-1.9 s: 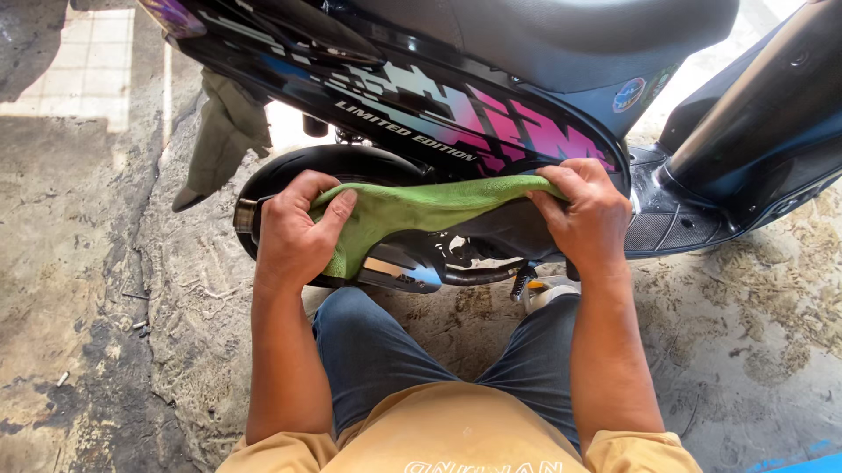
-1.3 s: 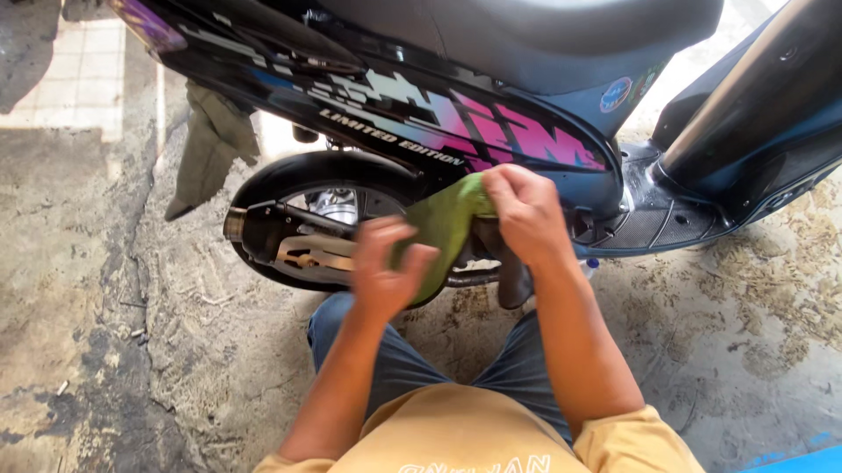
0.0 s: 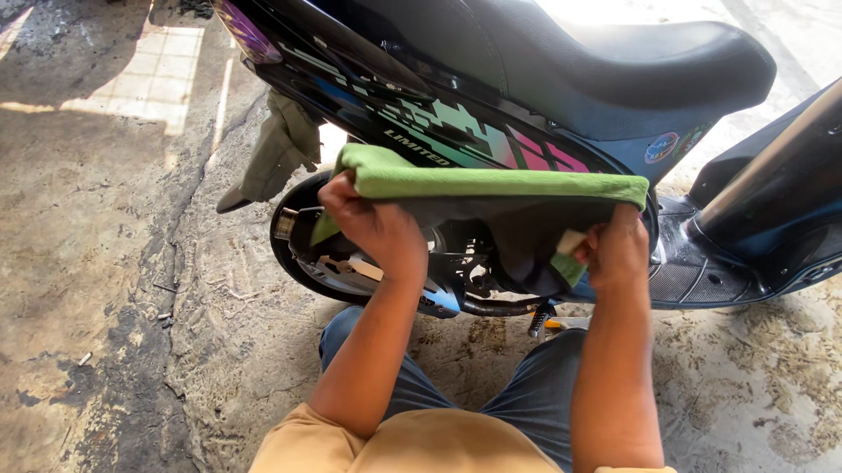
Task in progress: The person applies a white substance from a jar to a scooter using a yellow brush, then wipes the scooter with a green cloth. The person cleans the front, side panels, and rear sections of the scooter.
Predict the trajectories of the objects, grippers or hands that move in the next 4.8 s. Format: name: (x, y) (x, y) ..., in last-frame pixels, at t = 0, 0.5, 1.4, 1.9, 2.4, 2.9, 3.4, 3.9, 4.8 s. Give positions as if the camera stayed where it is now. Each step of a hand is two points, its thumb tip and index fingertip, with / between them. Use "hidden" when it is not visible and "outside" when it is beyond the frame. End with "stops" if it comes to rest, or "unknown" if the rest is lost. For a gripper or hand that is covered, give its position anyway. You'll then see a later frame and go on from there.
green and grey microfiber cloth: (489, 208) (487, 169) (452, 137) (417, 129) (374, 131) (336, 123) (342, 93) (367, 102) (374, 112)
left hand: (373, 174)/(369, 180) (409, 92)/(360, 60) (399, 112)/(369, 78) (414, 127)/(356, 85) (320, 110)/(264, 82) (303, 122)/(293, 116) (283, 121)/(284, 115) (294, 106)/(285, 98) (334, 109)/(326, 103)
right hand: (633, 192)/(596, 213) (508, 157)/(564, 125) (426, 153)/(434, 77) (402, 150)/(412, 50) (383, 146)/(400, 85) (315, 139)/(302, 63) (265, 103)/(235, 29) (317, 103)/(356, 18) (347, 97)/(386, 35)

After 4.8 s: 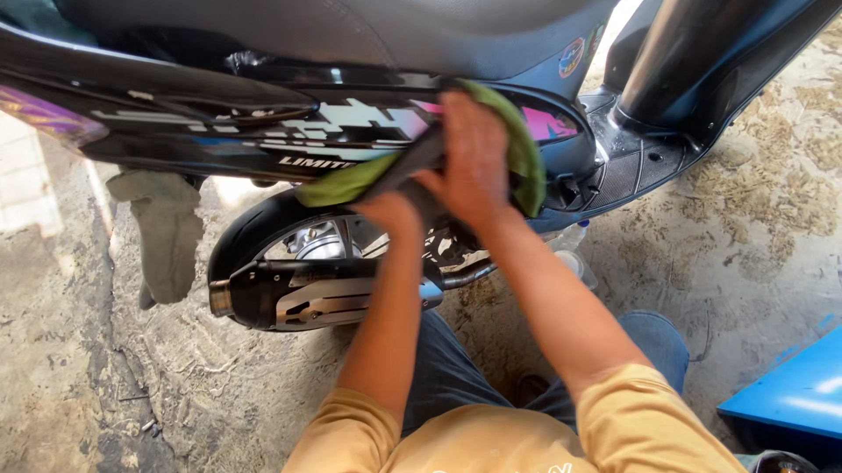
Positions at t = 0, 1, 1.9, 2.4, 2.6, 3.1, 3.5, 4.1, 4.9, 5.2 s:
green and grey microfiber cloth: (428, 168) (418, 152) (444, 157) (419, 178) (415, 181) (454, 186) (455, 203) (516, 215) (645, 201) (697, 208)
left hand: (367, 170)/(354, 164) (415, 105)/(323, 87) (457, 136)/(386, 100) (432, 167)/(356, 146) (372, 159)/(270, 170) (418, 182)/(348, 171) (458, 199)/(413, 172) (557, 250)/(549, 227) (644, 241)/(632, 241) (637, 240)/(642, 207)
right hand: (408, 170)/(451, 94) (440, 175)/(429, 101) (454, 183)/(467, 101) (428, 169)/(452, 103) (404, 186)/(455, 101) (452, 176)/(536, 114) (536, 156)/(556, 160) (591, 139)/(603, 144) (631, 162)/(635, 128) (712, 160)/(723, 105)

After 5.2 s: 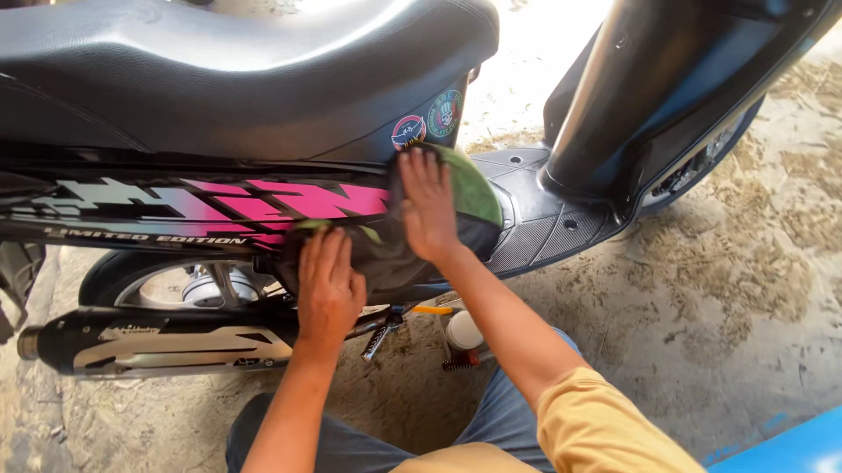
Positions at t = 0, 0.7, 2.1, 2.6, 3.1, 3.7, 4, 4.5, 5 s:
green and grey microfiber cloth: (395, 236) (403, 211) (465, 239) (506, 222) (492, 212) (507, 218) (442, 218) (371, 217) (345, 196)
left hand: (347, 266)/(344, 235) (315, 187)/(233, 185) (433, 238)/(411, 192) (488, 275)/(467, 247) (455, 270)/(443, 268) (457, 268)/(442, 266) (337, 257)/(320, 260) (327, 246)/(293, 239) (277, 154)/(267, 158)
right hand: (399, 192)/(397, 143) (412, 206)/(421, 154) (486, 226)/(515, 178) (510, 214)/(517, 175) (461, 231)/(471, 175) (507, 218)/(515, 165) (434, 233)/(459, 169) (404, 244)/(402, 205) (447, 183)/(444, 182)

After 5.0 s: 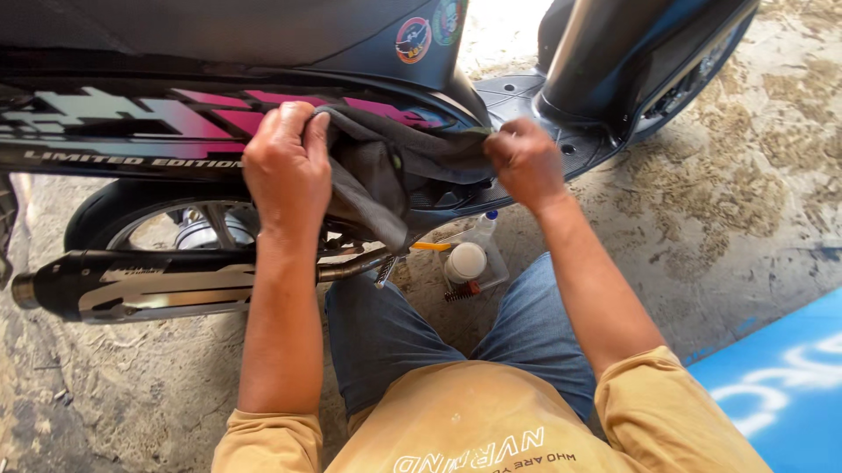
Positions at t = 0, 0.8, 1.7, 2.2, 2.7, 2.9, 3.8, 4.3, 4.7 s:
green and grey microfiber cloth: (388, 160) (468, 168) (394, 193) (411, 194) (427, 189) (429, 188) (477, 185) (565, 182) (602, 167)
left hand: (324, 112)/(313, 117) (454, 206)/(466, 200) (417, 218)/(395, 180) (428, 217)/(418, 174) (444, 204)/(435, 177) (447, 222)/(431, 183) (511, 207)/(505, 171) (586, 210)/(578, 172) (632, 189)/(613, 157)
right hand: (489, 147)/(487, 146) (484, 107)/(535, 66) (435, 174)/(459, 153) (462, 166)/(483, 151) (481, 164)/(500, 151) (480, 176)/(496, 159) (527, 152)/(547, 134) (572, 147)/(572, 124) (598, 136)/(595, 111)

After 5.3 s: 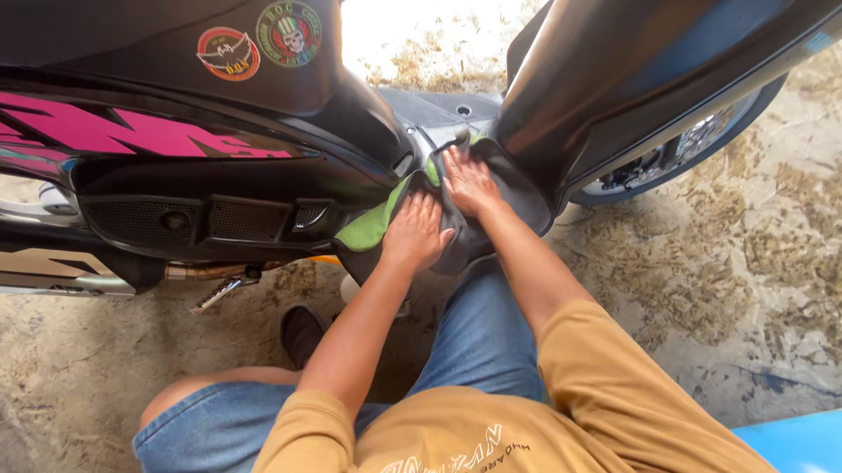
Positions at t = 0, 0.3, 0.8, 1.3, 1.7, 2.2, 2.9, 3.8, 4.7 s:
green and grey microfiber cloth: (445, 214) (433, 228) (340, 190) (410, 235) (358, 235) (375, 224) (379, 243) (362, 268) (284, 242)
left hand: (453, 236)/(435, 201) (426, 250)/(398, 209) (361, 192)/(333, 141) (410, 268)/(403, 236) (346, 255)/(340, 222) (361, 232)/(369, 230) (395, 241)/(391, 207) (359, 273)/(353, 239) (240, 255)/(257, 233)
right hand: (443, 183)/(450, 153) (438, 183)/(453, 164) (387, 109)/(378, 82) (436, 223)/(441, 207) (379, 227)/(403, 192) (477, 208)/(471, 204) (453, 237)/(430, 213) (443, 248)/(436, 236) (271, 255)/(280, 216)

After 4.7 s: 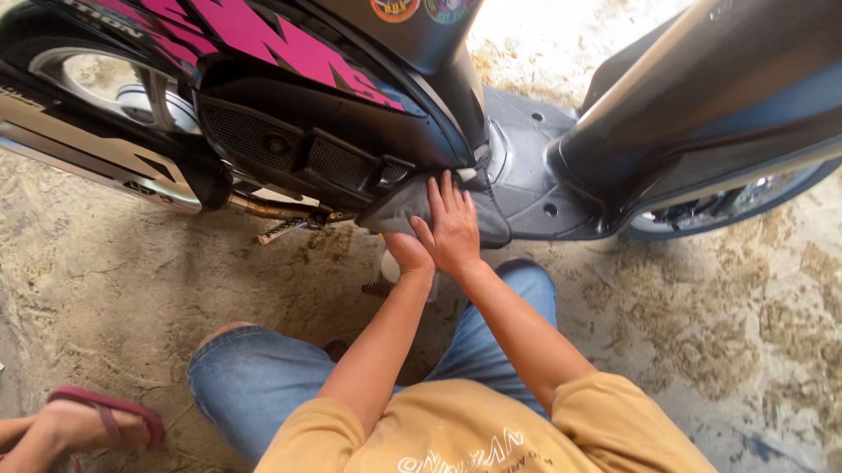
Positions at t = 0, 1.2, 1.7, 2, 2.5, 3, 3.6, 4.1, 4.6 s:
green and grey microfiber cloth: (428, 210) (440, 233) (439, 245) (432, 242) (411, 233) (349, 231) (366, 215) (410, 198) (416, 198)
left hand: (377, 214)/(388, 196) (382, 241)/(397, 232) (388, 247)/(418, 225) (391, 250)/(411, 227) (403, 257)/(373, 242) (352, 235)/(311, 214) (399, 233)/(395, 204) (432, 210)/(441, 185) (433, 214)/(442, 182)
right hand: (424, 220)/(441, 183) (449, 197)/(464, 171) (447, 210)/(464, 174) (431, 217)/(470, 187) (413, 183)/(428, 135) (378, 189)/(390, 140) (448, 221)/(454, 206) (433, 219)/(426, 214) (451, 212)/(443, 202)

